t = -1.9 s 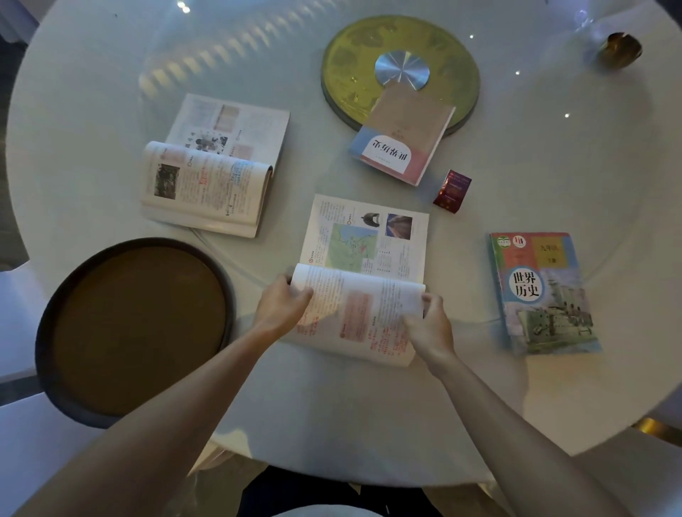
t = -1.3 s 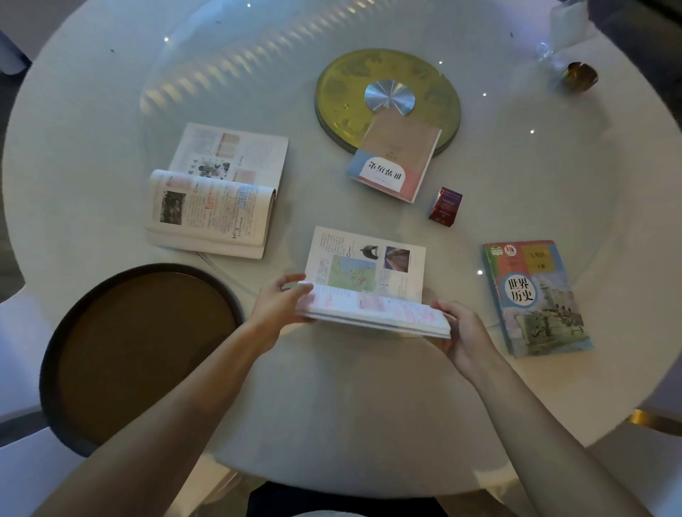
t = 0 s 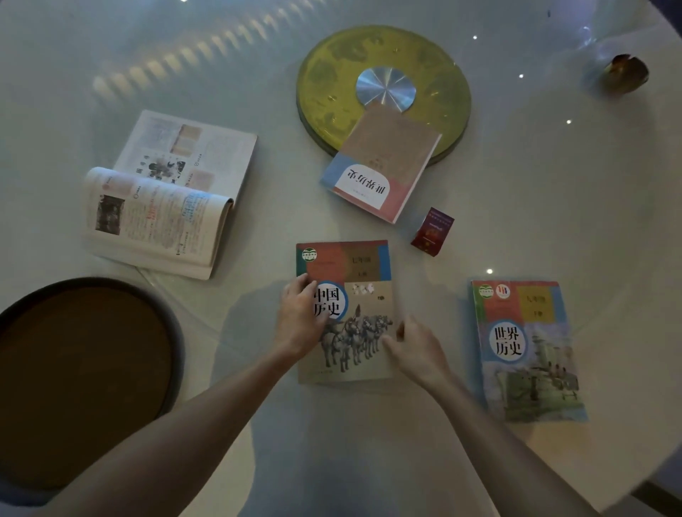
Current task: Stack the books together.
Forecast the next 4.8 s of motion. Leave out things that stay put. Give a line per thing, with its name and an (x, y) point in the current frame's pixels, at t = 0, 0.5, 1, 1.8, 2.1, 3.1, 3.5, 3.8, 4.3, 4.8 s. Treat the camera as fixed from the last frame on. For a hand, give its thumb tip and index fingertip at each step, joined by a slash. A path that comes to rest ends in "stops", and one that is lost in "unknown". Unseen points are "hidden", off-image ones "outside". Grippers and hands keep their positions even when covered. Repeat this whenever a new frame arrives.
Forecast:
Chinese history textbook with horse chariot cover: (345, 311) (343, 311) (327, 305) (327, 305) (327, 305) hidden hidden hidden hidden hidden
world history textbook with warship cover: (527, 348) (527, 348) (515, 347) (480, 330) (405, 300) (350, 310) (349, 312) (346, 316) (347, 336) (347, 336)
left hand: (329, 308)/(314, 278) (354, 316)/(346, 288) (491, 370)/(465, 345) (458, 333)/(451, 328) (370, 302)/(363, 297) (300, 303)/(297, 297) (300, 304)/(297, 290) (299, 310)/(292, 291) (336, 194)/(315, 177) (337, 184)/(325, 186)
right hand: (385, 335)/(399, 338) (398, 332)/(405, 338) (554, 371)/(577, 364) (530, 358)/(527, 365) (453, 323)/(450, 332) (385, 315)/(396, 324) (388, 304)/(394, 318) (388, 299)/(393, 315) (386, 200)/(398, 199) (385, 198)/(393, 207)

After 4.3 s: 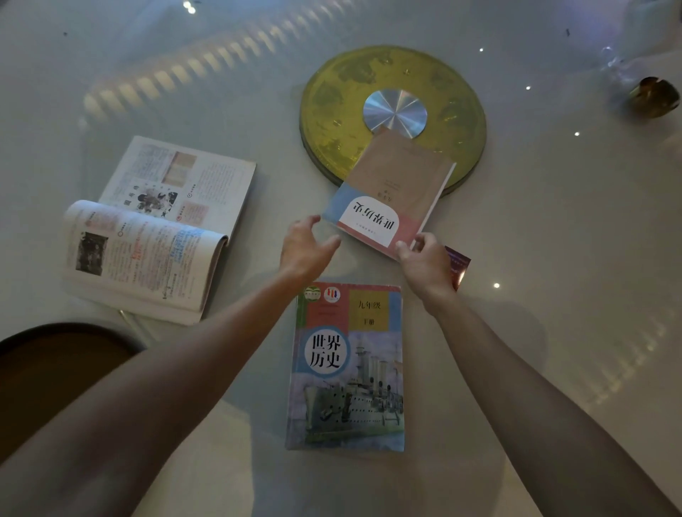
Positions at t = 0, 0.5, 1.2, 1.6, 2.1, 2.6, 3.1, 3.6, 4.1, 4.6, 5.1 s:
tan world history book with pink and blue top: (390, 194) (388, 202) (358, 232) (338, 348) (335, 339) (362, 351) (353, 367) (353, 364) (348, 365) stops
Chinese history textbook with yellow relief cover: (159, 226) (159, 226) (159, 226) (159, 226) (159, 226) (159, 226) (159, 226) (159, 226) (159, 226) (159, 226) (173, 228)
left hand: (341, 233)/(318, 212) (342, 220)/(328, 220) (323, 265)/(286, 212) (335, 314)/(336, 275) (311, 331)/(329, 313) (320, 341)/(323, 339) (302, 372)/(306, 355) (302, 369)/(309, 355) (298, 368)/(307, 365) (265, 345)/(251, 323) (129, 262)/(105, 243)
right hand: (397, 240)/(409, 237) (395, 235)/(403, 243) (423, 249)/(405, 219) (400, 313)/(377, 292) (449, 352)/(434, 327) (405, 368)/(399, 364) (401, 382)/(395, 384) (399, 377)/(393, 381) (386, 381)/(383, 381) (357, 339)/(371, 303) (224, 285)/(219, 236)

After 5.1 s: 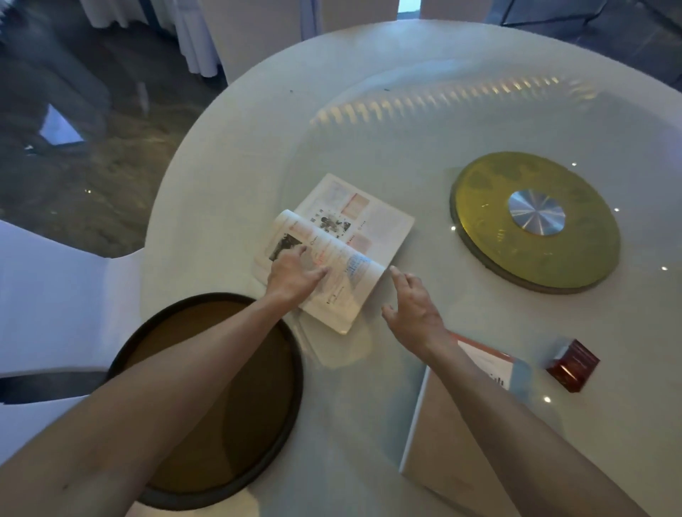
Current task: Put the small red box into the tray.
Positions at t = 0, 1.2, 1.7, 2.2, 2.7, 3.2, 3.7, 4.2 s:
Chinese history textbook with yellow relief cover: (335, 248) (342, 267) (351, 316) (348, 335) (348, 335) (361, 326) (432, 357) (467, 418)
left hand: (329, 267)/(309, 247) (292, 253)/(273, 253) (319, 284)/(308, 286) (328, 351)/(312, 320) (322, 327)/(306, 321) (339, 295)/(344, 291) (416, 334)/(413, 318) (441, 399)/(440, 378)
right hand: (388, 308)/(394, 269) (388, 310)/(379, 296) (377, 369)/(367, 358) (398, 368)/(421, 363) (381, 335)/(395, 328) (397, 337)/(396, 344) (487, 391)/(478, 386) (519, 449)/(511, 446)

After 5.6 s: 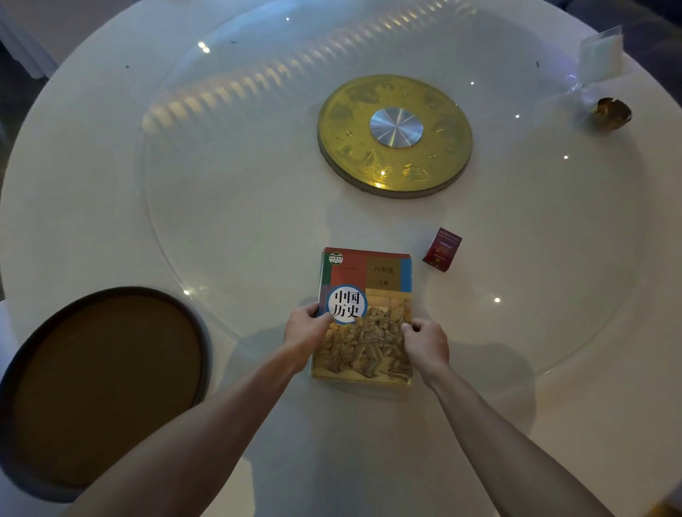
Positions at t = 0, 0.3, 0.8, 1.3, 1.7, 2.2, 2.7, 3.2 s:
small red box: (442, 249) (442, 249) (442, 249) (445, 250) (442, 239) (302, 257) (148, 337) (134, 380)
left hand: (333, 317)/(337, 306) (343, 310)/(339, 299) (407, 243)/(398, 235) (438, 246)/(436, 247) (434, 233)/(427, 225) (295, 261)/(291, 254) (131, 349)/(127, 343) (121, 391)/(115, 389)
right hand: (407, 327)/(411, 342) (406, 314)/(407, 333) (454, 260)/(457, 260) (457, 259)/(449, 251) (453, 245)/(454, 237) (319, 264)/(314, 254) (158, 342)/(150, 338) (131, 378)/(144, 368)

